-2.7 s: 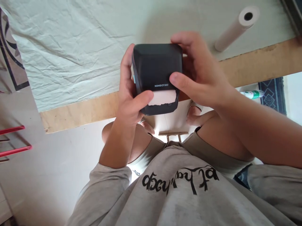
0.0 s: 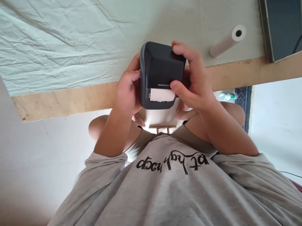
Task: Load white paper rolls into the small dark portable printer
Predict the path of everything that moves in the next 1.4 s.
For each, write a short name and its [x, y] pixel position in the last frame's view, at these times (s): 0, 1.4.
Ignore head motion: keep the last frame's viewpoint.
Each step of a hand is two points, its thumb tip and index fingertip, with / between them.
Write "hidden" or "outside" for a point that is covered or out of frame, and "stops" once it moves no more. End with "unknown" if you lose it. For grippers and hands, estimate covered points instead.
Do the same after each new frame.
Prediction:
left hand: [135, 61]/[153, 54] [140, 55]/[156, 55]

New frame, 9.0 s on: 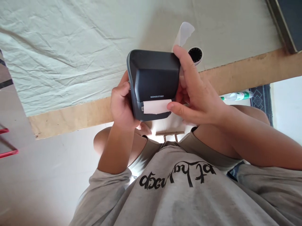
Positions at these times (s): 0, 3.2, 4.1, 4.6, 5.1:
white paper roll with wide black core: [193, 58] [191, 74] [197, 74] [194, 78] [193, 54]
left hand: [129, 73]/[137, 88] [135, 80]/[147, 72] [141, 80]/[148, 70] [137, 81]/[148, 69] [139, 82]/[150, 72]
right hand: [167, 105]/[169, 50] [191, 87]/[181, 76] [197, 86]/[191, 68] [186, 88]/[184, 71] [189, 79]/[190, 33]

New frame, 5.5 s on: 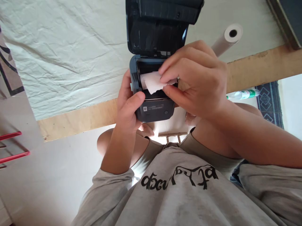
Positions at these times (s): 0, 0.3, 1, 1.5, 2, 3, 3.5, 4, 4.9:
small dark portable printer: [153, 88] [153, 88] [158, 91] stops
white paper roll with wide black core: [156, 81] [155, 74] [157, 84] [159, 91] [160, 94] hidden hidden hidden hidden
left hand: [139, 91]/[146, 71] [138, 99]/[139, 62] [156, 98]/[150, 66] [160, 101]/[148, 66] [155, 108]/[144, 66] [148, 98]/[146, 74] [148, 94]/[146, 69] [135, 83]/[146, 69] [124, 78]/[141, 64]
right hand: [169, 80]/[167, 87] [172, 86]/[171, 88] [178, 81]/[169, 88] [162, 110]/[166, 107] [206, 66]/outside [163, 100]/[161, 63] [162, 99]/[160, 62] [162, 102]/[162, 62] [165, 107]/[159, 60]

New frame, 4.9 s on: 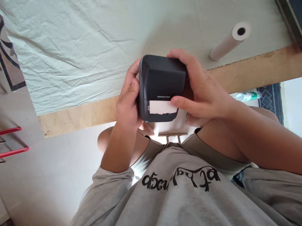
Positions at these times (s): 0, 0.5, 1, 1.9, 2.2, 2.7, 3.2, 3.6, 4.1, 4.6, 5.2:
small dark portable printer: [162, 88] [164, 87] [164, 88] [157, 84] [158, 84] [157, 85] [156, 84] [158, 84] [157, 84] [157, 87] [154, 87]
white paper roll with wide black core: hidden hidden [167, 87] [237, 45] [211, 68] [193, 52] stops
white paper roll with narrow core: [231, 41] [231, 41] [231, 41] [231, 41] [231, 41] [231, 41] [231, 41] [238, 37] [210, 48] [166, 65] [153, 91]
left hand: [128, 73]/[146, 59] [124, 74]/[148, 61] [145, 85]/[155, 63] [137, 82]/[144, 62] [135, 81]/[145, 61] [139, 84]/[144, 64] [135, 82]/[143, 65] [137, 81]/[145, 61] [138, 80]/[145, 61] [141, 82]/[144, 63] [136, 91]/[143, 64]
right hand: [169, 104]/[164, 56] [171, 106]/[167, 57] [191, 66]/[185, 75] [229, 54]/[217, 57] [187, 77]/[202, 73] [188, 69]/[188, 31] [236, 43]/outside [225, 62]/[231, 14] unknown

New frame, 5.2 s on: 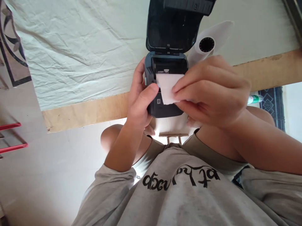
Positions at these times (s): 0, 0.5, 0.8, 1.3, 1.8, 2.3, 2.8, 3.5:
small dark portable printer: [165, 83] [170, 84] [169, 81] [169, 82] [170, 84] [170, 83] [170, 79] [166, 81]
left hand: [148, 87]/[154, 61] [168, 112]/[153, 57] [168, 110]/[147, 53] [161, 91]/[155, 61] [163, 91]/[163, 67] [160, 89]/[163, 65] [159, 82]/[166, 54] [131, 70]/[159, 69]

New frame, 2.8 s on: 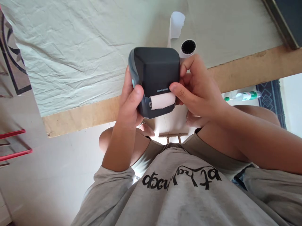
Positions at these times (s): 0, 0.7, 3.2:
left hand: [140, 86]/[148, 59] [119, 76]/[146, 73] [116, 71]/[148, 71]
right hand: [169, 88]/[182, 80] [167, 98]/[178, 84] unknown

